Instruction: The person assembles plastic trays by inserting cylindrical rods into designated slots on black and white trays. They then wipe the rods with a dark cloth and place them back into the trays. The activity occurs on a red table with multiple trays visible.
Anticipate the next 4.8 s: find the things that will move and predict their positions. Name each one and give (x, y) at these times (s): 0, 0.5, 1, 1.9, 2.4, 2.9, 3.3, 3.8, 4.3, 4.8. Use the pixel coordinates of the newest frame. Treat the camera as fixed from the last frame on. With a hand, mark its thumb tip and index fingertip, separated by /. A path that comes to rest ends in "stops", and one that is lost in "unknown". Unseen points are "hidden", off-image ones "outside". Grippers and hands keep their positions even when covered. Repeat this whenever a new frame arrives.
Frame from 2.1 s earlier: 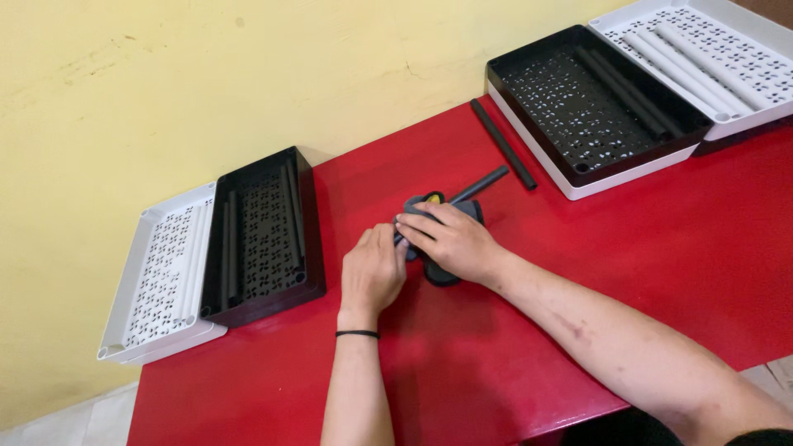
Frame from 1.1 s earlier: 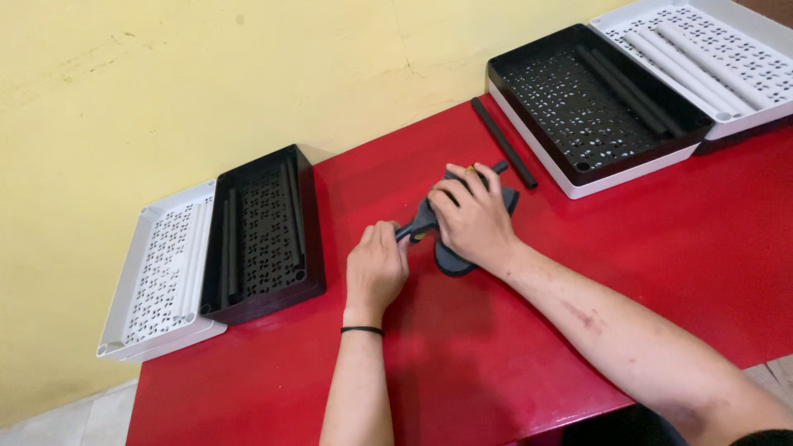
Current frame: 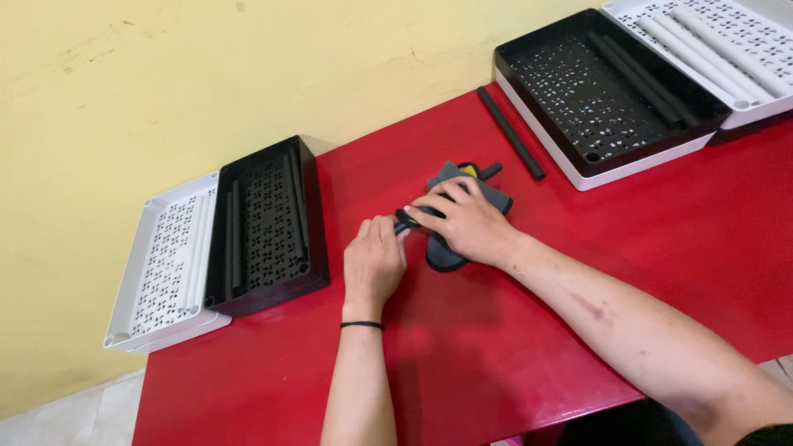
dark gray cloth with yellow underside: (461, 214) (479, 199) (482, 205) (500, 191) (499, 190) (497, 196) (494, 204) (500, 197) (507, 206) (505, 202)
left hand: (407, 228)/(395, 226) (397, 230)/(385, 225) (404, 231)/(391, 222) (390, 228)/(374, 223) (380, 223)/(375, 233) (386, 221)/(378, 221) (408, 229)/(395, 236) (411, 238)/(392, 239) (393, 239)/(370, 238) (385, 231)/(370, 239)
right hand: (435, 225)/(409, 210) (445, 207)/(429, 194) (435, 219)/(417, 204) (452, 198)/(440, 183) (453, 203)/(440, 188) (454, 201)/(441, 185) (437, 223)/(423, 208) (443, 215)/(430, 198) (459, 194)/(445, 179) (462, 191)/(448, 180)

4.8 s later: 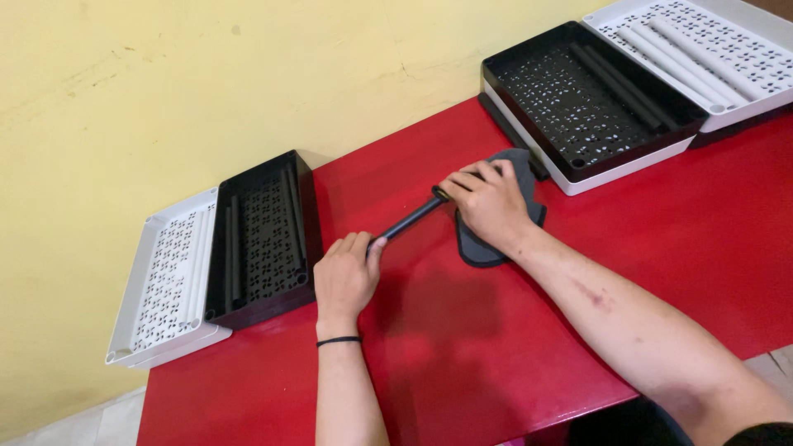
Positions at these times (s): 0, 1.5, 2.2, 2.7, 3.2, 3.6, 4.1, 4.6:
black plastic rod: (424, 211) (420, 205) (445, 188) (497, 151) (494, 162) (503, 145) (511, 141) (512, 148)
dark gray cloth with yellow underside: (499, 208) (500, 203) (494, 271) (493, 266) (479, 248) (484, 243) (475, 239) (459, 231)
left hand: (382, 240)/(367, 248) (381, 230)/(372, 235) (434, 232)/(426, 225) (466, 245)/(441, 222) (485, 207)/(483, 182) (487, 213)/(497, 187) (475, 211)/(495, 193) (459, 202)/(441, 181)
right hand: (456, 199)/(442, 189) (447, 208)/(428, 189) (446, 187)/(460, 158) (489, 155)/(499, 127) (492, 171)/(499, 137) (503, 169)/(507, 140) (518, 165)/(514, 147) (507, 153)/(506, 148)

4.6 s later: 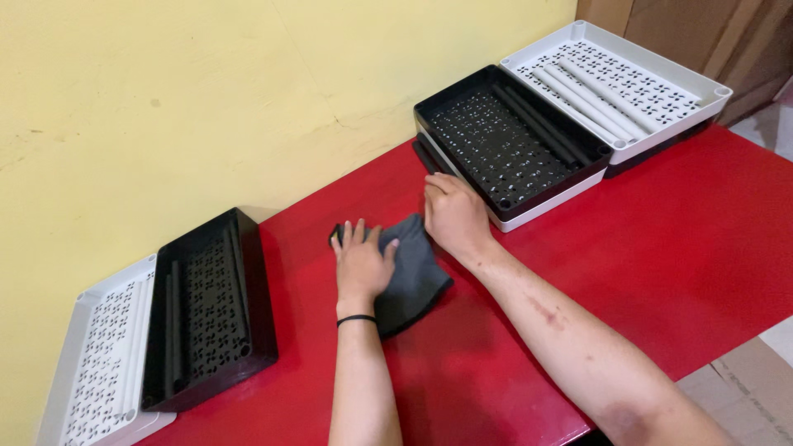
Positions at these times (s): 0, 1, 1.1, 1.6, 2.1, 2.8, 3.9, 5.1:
dark gray cloth with yellow underside: (399, 273) (400, 269) (400, 269) (400, 269) (400, 269) (397, 268) (419, 252) (410, 254)
black plastic rod: (534, 125) (529, 123) (537, 121) (406, 210) (341, 273) (356, 280) stops
left hand: (396, 243)/(376, 223) (526, 148)/(530, 116) (525, 139)/(523, 108) (378, 228)/(363, 217) (326, 300)/(312, 307) (346, 295)/(333, 299) (349, 294)/(331, 304) (345, 296)/(333, 291)
right hand: (431, 195)/(430, 189) (565, 161)/(577, 156) (567, 150)/(574, 147) (468, 207)/(464, 191) (366, 271)/(362, 232) (368, 299)/(340, 283) (391, 261)/(379, 248) (376, 279)/(357, 266)

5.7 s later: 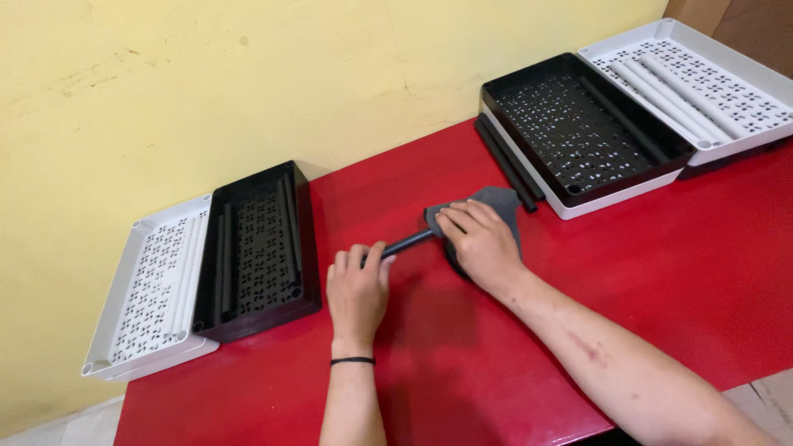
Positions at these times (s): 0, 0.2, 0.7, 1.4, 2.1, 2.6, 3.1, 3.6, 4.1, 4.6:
black plastic rod: (419, 237) (427, 247) (418, 240) (428, 245) (436, 242) (431, 239) (416, 235) (415, 235) (428, 238) (428, 237)
left hand: (391, 259)/(382, 244) (407, 261)/(393, 245) (390, 256)/(379, 255) (406, 257)/(396, 254) (416, 263)/(398, 247) (409, 260)/(398, 254) (381, 252)/(371, 255) (384, 254)/(371, 250) (413, 265)/(388, 248) (411, 258)/(396, 248)
right hand: (451, 235)/(437, 216) (438, 252)/(422, 234) (449, 238)/(435, 220) (438, 253)/(421, 236) (434, 253)/(416, 235) (446, 239)/(434, 226) (454, 228)/(443, 212) (450, 235)/(435, 214) (446, 244)/(428, 225) (446, 237)/(431, 221)

